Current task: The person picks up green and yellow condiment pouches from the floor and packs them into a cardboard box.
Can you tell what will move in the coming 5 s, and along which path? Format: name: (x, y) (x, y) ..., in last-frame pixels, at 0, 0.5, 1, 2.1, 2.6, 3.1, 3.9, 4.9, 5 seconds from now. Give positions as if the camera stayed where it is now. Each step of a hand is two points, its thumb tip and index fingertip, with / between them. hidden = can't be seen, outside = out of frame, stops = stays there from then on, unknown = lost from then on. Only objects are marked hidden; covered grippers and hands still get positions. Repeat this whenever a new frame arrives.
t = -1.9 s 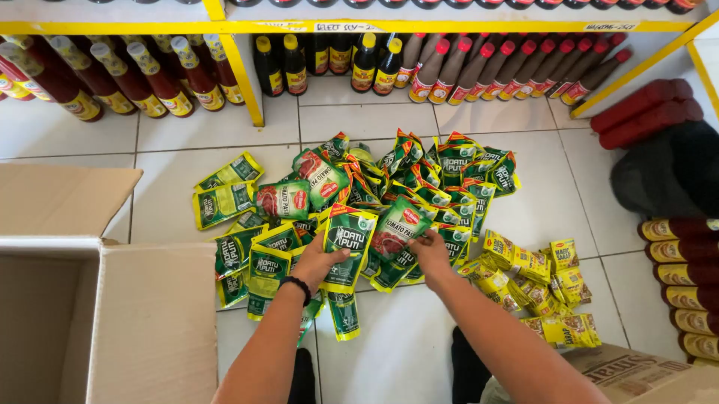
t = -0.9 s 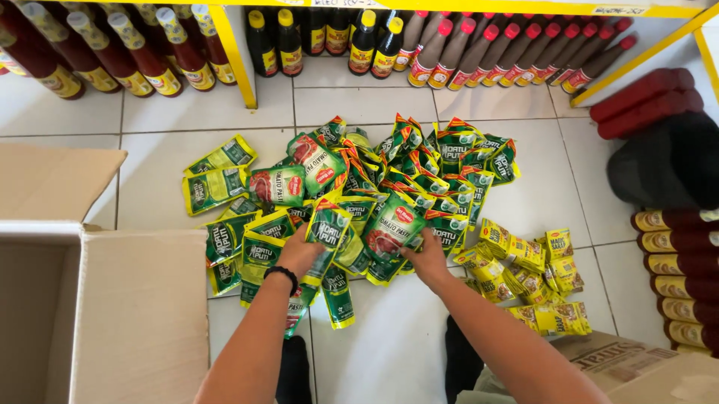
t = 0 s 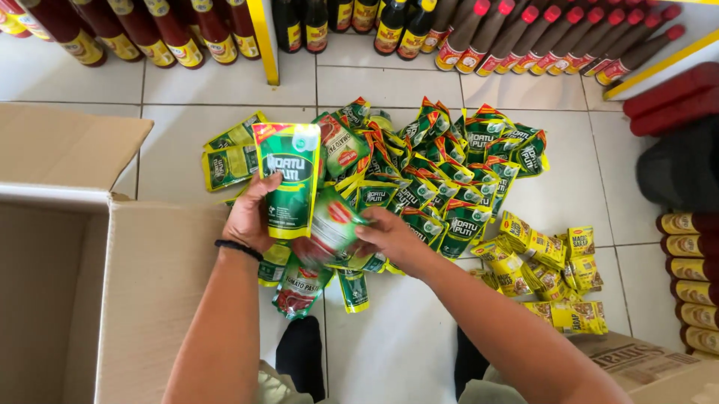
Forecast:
green and yellow Datu Puti pouch: (288, 180) (356, 254) (355, 259) (361, 281) (380, 254) (387, 256) outside outside outside
Del Monte tomato paste pouch: (331, 228) (303, 197) (307, 205) (268, 268) (234, 276) (234, 276) hidden hidden hidden
green and yellow Datu Puti pouch: hidden hidden hidden (345, 226) (320, 229) (353, 245) outside outside outside
left hand: (279, 176)/(289, 161) (307, 220)/(301, 199) (315, 253)/(322, 223) (253, 246)/(248, 233) (309, 227)/(317, 206) (351, 230)/(359, 210) outside outside outside
right hand: (359, 233)/(359, 230) (383, 273)/(384, 243) (375, 256)/(374, 245) (376, 289)/(372, 272) (385, 253)/(376, 236) (388, 241)/(388, 223) outside outside outside

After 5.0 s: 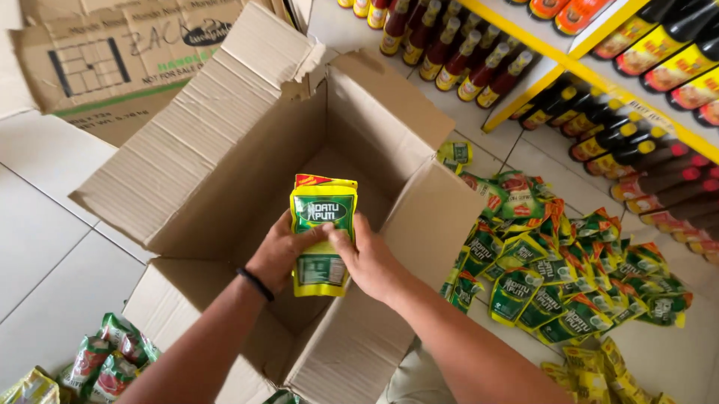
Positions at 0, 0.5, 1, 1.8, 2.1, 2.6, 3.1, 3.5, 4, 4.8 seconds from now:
green and yellow Datu Puti pouch: (322, 239) (309, 284) (275, 309) (240, 285) (238, 284) (237, 295) (237, 295) (224, 291) stops
green and yellow Datu Puti pouch: (324, 222) (324, 264) (268, 292) (250, 272) (249, 264) (244, 284) (244, 285) (230, 285) (226, 275) (226, 275)
green and yellow Datu Puti pouch: (473, 271) (473, 271) (473, 271) (473, 271) (473, 271) (473, 271) (473, 271) (473, 271) (473, 271) (457, 276)
left hand: (330, 227)/(324, 210) (328, 266)/(336, 248) (303, 284)/(313, 274) (264, 273)/(275, 263) (285, 277)/(296, 261) (260, 266)/(271, 257) (276, 263)/(283, 250) (281, 274)/(279, 263) (443, 224)/(453, 213) (455, 280)/(446, 275)
right hand: (333, 232)/(340, 223) (329, 265)/(341, 255) (331, 263)/(351, 256) (335, 266)/(352, 257) (334, 266)/(352, 258) (337, 265)/(353, 257) (337, 263)/(352, 256) (333, 266)/(347, 257) (434, 243)/(444, 224) (473, 291)/(485, 283)

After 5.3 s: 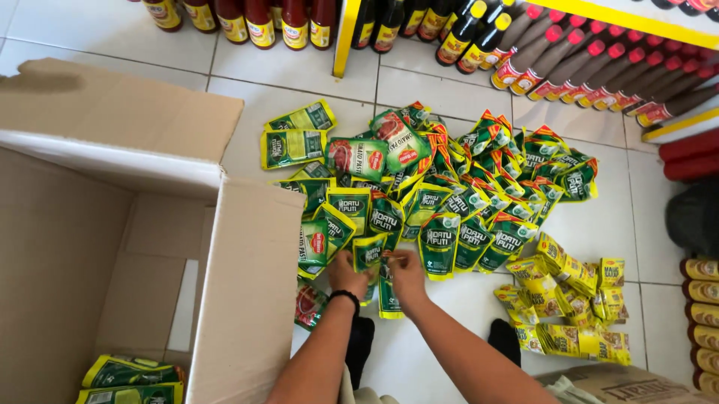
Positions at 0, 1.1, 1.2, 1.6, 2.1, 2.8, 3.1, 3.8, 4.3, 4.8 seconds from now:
green and yellow Datu Puti pouch: (367, 256) (378, 254) (366, 259) (221, 332) outside (95, 359) (103, 359) (101, 342) (108, 340) (124, 317)
green and yellow Datu Puti pouch: (385, 222) (403, 248) (400, 249) (167, 370) outside (20, 390) (15, 399) outside outside (61, 326)
left hand: (372, 272)/(350, 258) (366, 233)/(377, 229) (349, 234)/(366, 217) (152, 390)/(142, 281) outside (132, 360)/(136, 333) (119, 373)/(133, 336) (125, 335)/(131, 304) (135, 361)/(135, 331) (120, 316)/(128, 286)
right hand: (389, 261)/(393, 252) (427, 240)/(417, 233) (423, 241)/(413, 235) (283, 302)/(276, 281) outside outside/(66, 392) outside/(66, 392) outside/(56, 393) outside/(63, 398) outside/(69, 392)

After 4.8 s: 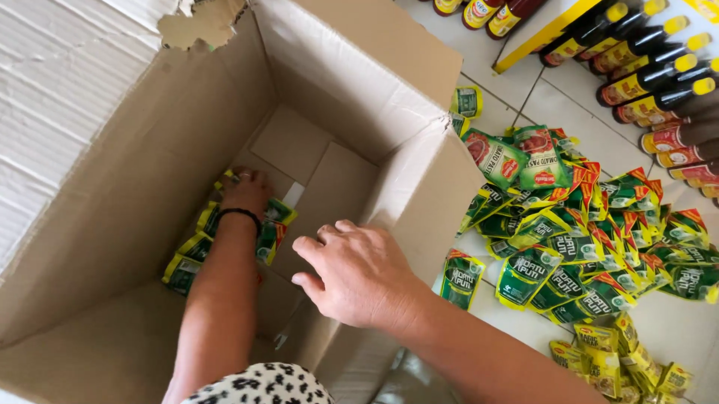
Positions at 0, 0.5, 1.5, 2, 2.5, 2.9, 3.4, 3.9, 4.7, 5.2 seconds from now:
Del Monte tomato paste pouch: hidden hidden hidden (428, 219) (405, 245) (404, 256) (404, 256) hidden hidden hidden
green and yellow Datu Puti pouch: (258, 196) (259, 192) (246, 239) stops
green and yellow Datu Puti pouch: (491, 218) (491, 218) (491, 218) (469, 230) (477, 255) (472, 267) (486, 283) (666, 321) (312, 279) (272, 185)
green and yellow Datu Puti pouch: (461, 279) (461, 279) (461, 279) (461, 279) (461, 279) (469, 298) (469, 308) (547, 309) (360, 177) (313, 178)
left hand: (256, 208)/(267, 185) (291, 228)/(293, 196) (505, 249)/(500, 239) (440, 229)/(444, 210) (457, 263)/(441, 219) (462, 248)/(448, 240) (467, 243)/(464, 253) (585, 294)/(568, 261) (322, 189)/(318, 153) (297, 170)/(305, 159)
right hand: (301, 279)/(315, 257) (301, 280)/(312, 256) (499, 226)/(502, 213) (473, 241)/(483, 224) (480, 251)/(483, 250) (499, 287)/(516, 285) (479, 322)/(475, 312) (554, 316)/(541, 286) (360, 208)/(359, 169) (338, 245)/(354, 211)

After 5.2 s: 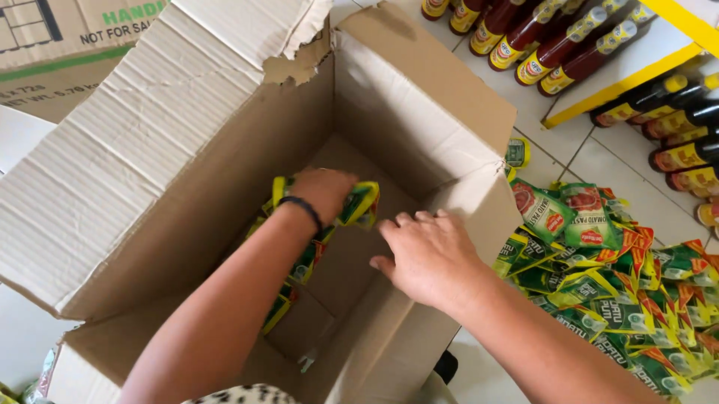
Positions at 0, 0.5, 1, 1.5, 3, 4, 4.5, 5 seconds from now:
green and yellow Datu Puti pouch: (331, 200) (327, 179) (365, 167) (361, 167) (329, 174) stops
green and yellow Datu Puti pouch: (354, 204) (313, 189) (313, 188) (309, 203) stops
green and yellow Datu Puti pouch: (577, 337) (577, 337) (577, 337) (577, 337) (577, 337) (540, 353) (531, 346) (508, 341)
green and yellow Datu Puti pouch: (643, 368) (643, 368) (643, 368) (643, 368) (643, 368) (643, 368) (615, 371) (589, 382)
left hand: (343, 194)/(351, 185) (359, 200)/(354, 188) (343, 239)/(359, 204) (376, 207)/(381, 182) (520, 334)/(519, 322) (557, 374)/(520, 334) (546, 375)/(548, 344) (521, 339)/(514, 330)
right hand: (377, 262)/(394, 234) (381, 262)/(386, 226) (385, 262)/(387, 229) (382, 261)/(390, 234) (505, 343)/(503, 325) (566, 379)/(558, 364) (593, 374)/(616, 388) (574, 389)/(576, 374)

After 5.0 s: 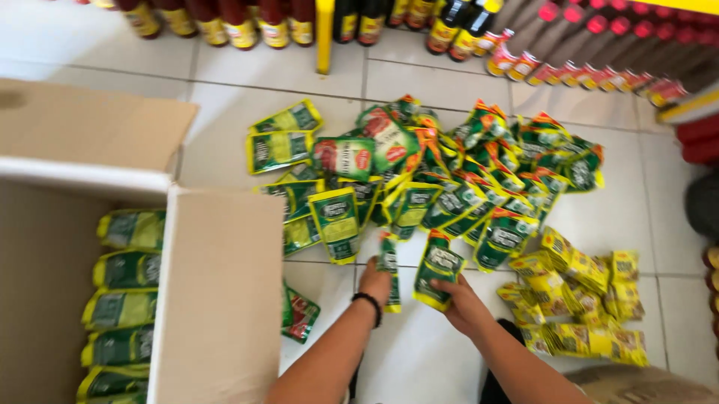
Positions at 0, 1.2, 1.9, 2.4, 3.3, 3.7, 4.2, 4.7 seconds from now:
green and yellow Datu Puti pouch: (389, 270) (45, 398) (129, 273) (198, 254) (198, 264) (207, 262) (181, 270) hidden
green and yellow Datu Puti pouch: (438, 270) (104, 334) (111, 234) (142, 243) (169, 231) (169, 231) (169, 231) hidden
left hand: (386, 266)/(382, 261) outside (71, 257)/(72, 246) (153, 247)/(151, 245) (179, 268)/(161, 283) (207, 267)/(176, 242) (194, 243)/(190, 240) (76, 259)/(42, 235)
right hand: (434, 282)/(436, 267) outside/(84, 323) (111, 280)/(118, 225) (168, 281)/(129, 236) (198, 260)/(201, 251) (189, 264)/(194, 256) (176, 266)/(182, 258) (66, 326)/(52, 296)

